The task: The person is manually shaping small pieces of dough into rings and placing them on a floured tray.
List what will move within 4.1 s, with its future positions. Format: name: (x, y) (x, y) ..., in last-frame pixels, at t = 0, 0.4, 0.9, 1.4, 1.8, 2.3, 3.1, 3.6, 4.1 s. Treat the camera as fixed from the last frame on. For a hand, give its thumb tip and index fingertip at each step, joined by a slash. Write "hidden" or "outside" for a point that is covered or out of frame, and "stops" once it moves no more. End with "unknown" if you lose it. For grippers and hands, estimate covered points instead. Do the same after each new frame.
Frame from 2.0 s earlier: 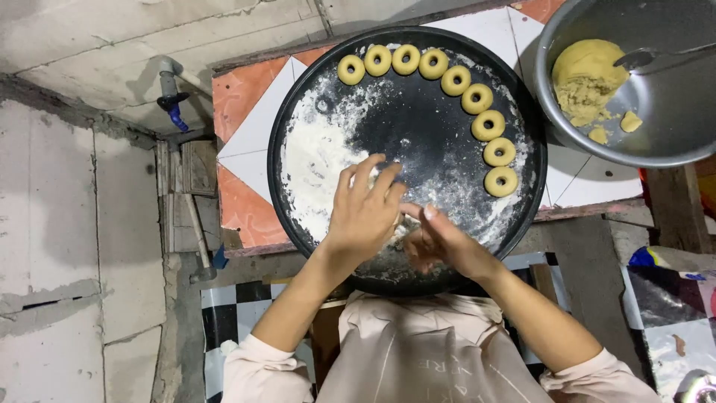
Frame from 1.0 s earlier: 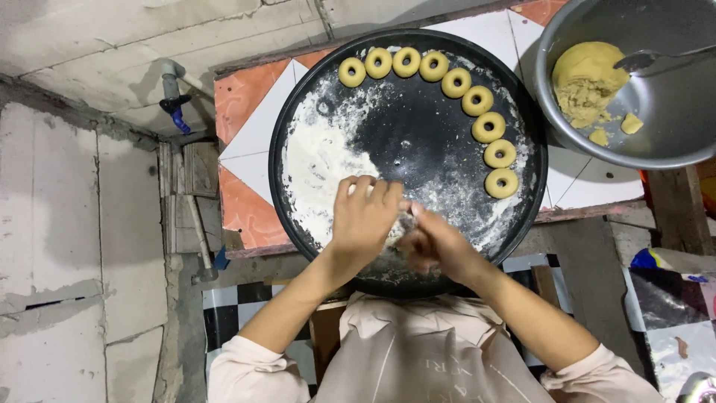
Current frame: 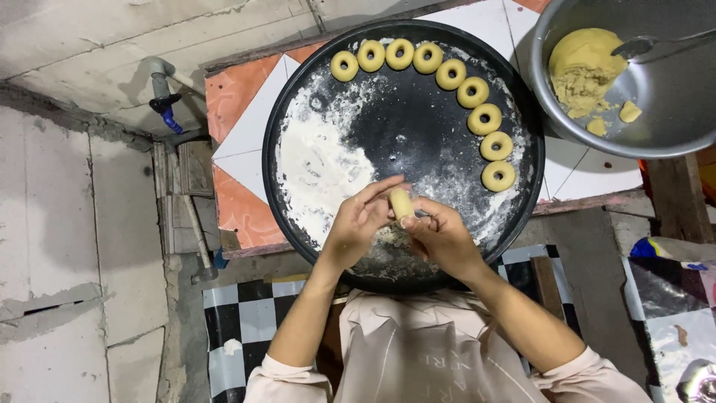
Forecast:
yellow dough ring: (402, 206) (401, 207) (399, 210) (389, 212) (388, 214) (386, 218) (380, 224) (364, 210) (368, 212)
left hand: (393, 199)/(404, 178) (395, 196)/(411, 184) (363, 189)/(411, 184) (388, 219)/(403, 186) (384, 223)/(405, 189) (368, 215)/(399, 196) (365, 220)/(394, 190) (346, 190)/(363, 191) (344, 189)/(366, 196)
right hand: (403, 218)/(395, 212) (392, 227)/(396, 213) (393, 246)/(399, 239) (408, 235)/(398, 212) (406, 243)/(393, 221) (402, 259)/(406, 252) (399, 257)/(392, 236) (394, 243)/(384, 207) (387, 251)/(395, 250)

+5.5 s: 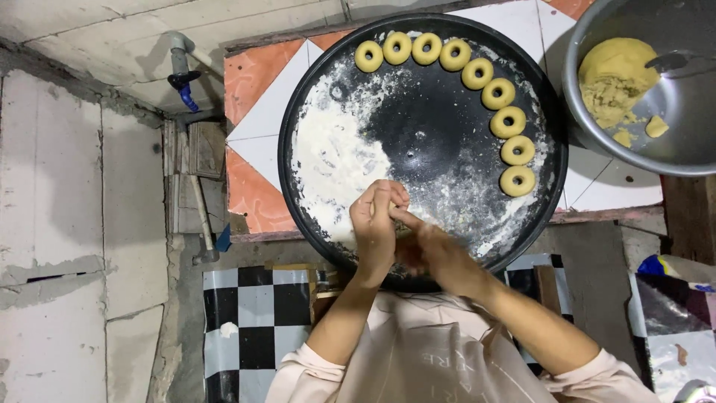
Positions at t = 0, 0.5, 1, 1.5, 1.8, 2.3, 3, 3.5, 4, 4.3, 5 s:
left hand: (388, 185)/(400, 207) (404, 192)/(403, 209) (419, 208)/(423, 201) (414, 222)/(407, 221) (435, 230)/(409, 165) (421, 199)/(416, 181) (416, 212)/(415, 160) (418, 210)/(415, 157) (426, 209)/(420, 161) (426, 208)/(420, 158) (436, 211)/(426, 164)
right hand: (420, 225)/(384, 219) (443, 210)/(383, 215) (413, 266)/(406, 243) (446, 228)/(388, 255) (487, 216)/(392, 228) (428, 215)/(393, 201) (379, 132)/(409, 156) (379, 136)/(411, 158) (381, 136)/(418, 161) (378, 136)/(413, 164) (390, 139)/(420, 157)

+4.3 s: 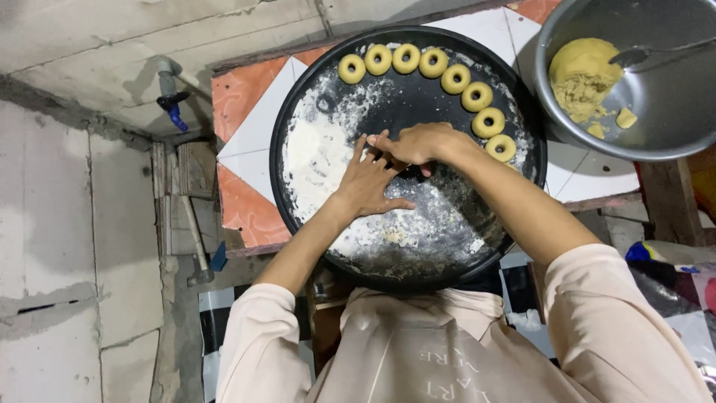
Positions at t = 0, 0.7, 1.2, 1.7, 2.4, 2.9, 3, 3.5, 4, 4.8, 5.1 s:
yellow dough ring: hidden hidden hidden hidden hidden (417, 150) (411, 149) (393, 168) (398, 176) (414, 189) (416, 194)
left hand: (417, 207)/(407, 160) (427, 210)/(414, 165) (430, 210)/(415, 172) (429, 204)/(414, 169) (435, 208)/(420, 163) (400, 197)/(396, 174) (404, 188)/(391, 159) (379, 158)/(397, 145) (370, 170)/(394, 151) (425, 209)/(418, 168) (428, 211)/(422, 171)
right hand: (366, 141)/(401, 167) (378, 143)/(408, 159) (381, 146)/(417, 166) (385, 152)/(417, 169) (402, 148)/(420, 165) (418, 168)/(417, 152) (412, 155)/(413, 158) (424, 154)/(412, 171) (402, 192)/(397, 176) (452, 168)/(408, 184) (453, 171)/(411, 189)

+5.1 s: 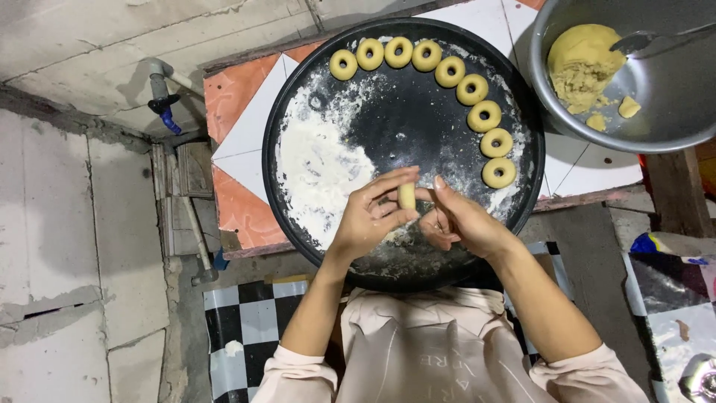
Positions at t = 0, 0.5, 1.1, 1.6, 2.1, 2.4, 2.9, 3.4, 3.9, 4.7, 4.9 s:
yellow dough ring: (407, 197) (396, 199) (381, 200) (394, 197) (396, 179) (402, 180) (414, 198) (402, 190) (413, 186) (383, 188) (380, 189)
left hand: (418, 215)/(413, 174) (386, 191)/(412, 174) (370, 172)/(389, 181) (363, 182)/(409, 169) (369, 177)/(389, 152) (377, 181)/(389, 155) (393, 191)/(405, 172) (383, 179)/(408, 166) (404, 188)/(419, 163) (369, 156)/(386, 155) (372, 160)/(390, 171)
right hand: (444, 174)/(404, 191) (414, 223)/(395, 195) (385, 241)/(390, 217) (405, 211)/(391, 204) (430, 185)/(430, 160) (418, 205)/(416, 166) (409, 231)/(406, 180) (417, 213)/(412, 178) (416, 223)/(404, 196) (403, 218)/(389, 195) (401, 215)/(393, 187)

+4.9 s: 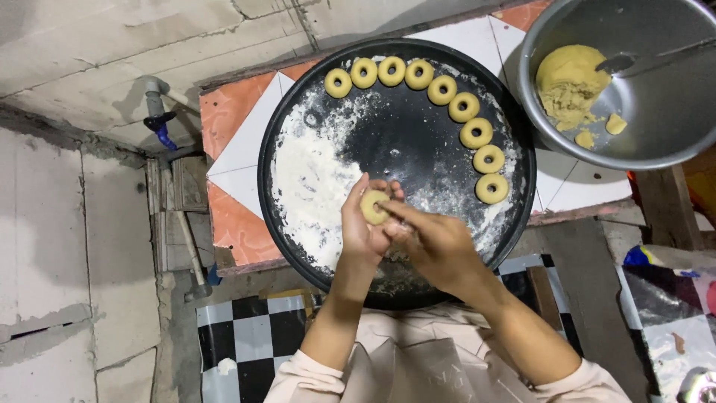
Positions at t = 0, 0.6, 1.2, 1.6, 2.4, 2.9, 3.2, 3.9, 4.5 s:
yellow dough ring: (375, 207) (378, 216) (403, 191) (406, 194) (482, 215) stops
left hand: (367, 178)/(385, 188) (339, 179)/(404, 181) (415, 213)/(403, 162) (383, 188)/(411, 165) (464, 231)/(458, 201) (473, 238)/(471, 202) (477, 242)/(476, 210) (571, 122)/(591, 90) (545, 101)/(565, 65)
right hand: (396, 234)/(387, 206) (403, 238)/(396, 230) (432, 175)/(396, 196) (410, 225)/(402, 201) (481, 240)/(488, 221) (495, 232)/(513, 213) (485, 231)/(507, 215) (640, 88)/(655, 48) (589, 93)/(583, 46)

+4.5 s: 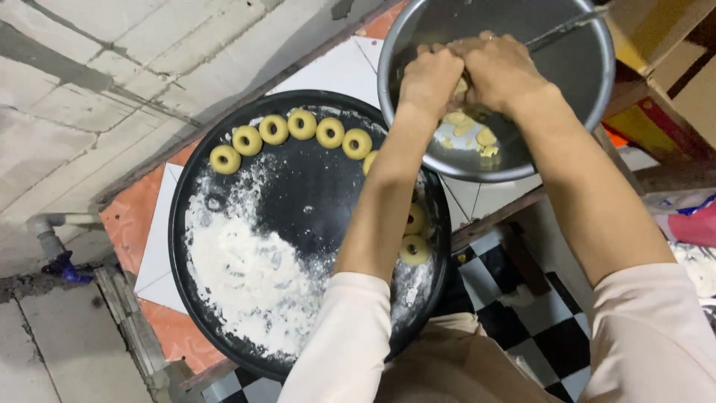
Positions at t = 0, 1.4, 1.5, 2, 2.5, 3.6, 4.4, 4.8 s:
large lump of yellow dough: (460, 87) (454, 83) (451, 85) (450, 86) (450, 91) (449, 100) (441, 93) (446, 103)
small piece of yellow dough: hidden hidden hidden hidden hidden (427, 46) (356, 156) (316, 217)
left hand: (440, 106)/(445, 66) (432, 107)/(436, 72) (423, 97)/(431, 58) (454, 90)/(444, 83) (440, 72)/(443, 56) (443, 43)/(436, 26) (379, 49)/(393, 105) (323, 231)/(312, 174)
right hand: (473, 95)/(449, 51) (459, 98)/(440, 44) (444, 108)/(435, 53) (455, 91)/(438, 49) (446, 87)/(452, 64) (450, 74)/(446, 63) (454, 76)/(448, 62) (470, 79)/(465, 61)

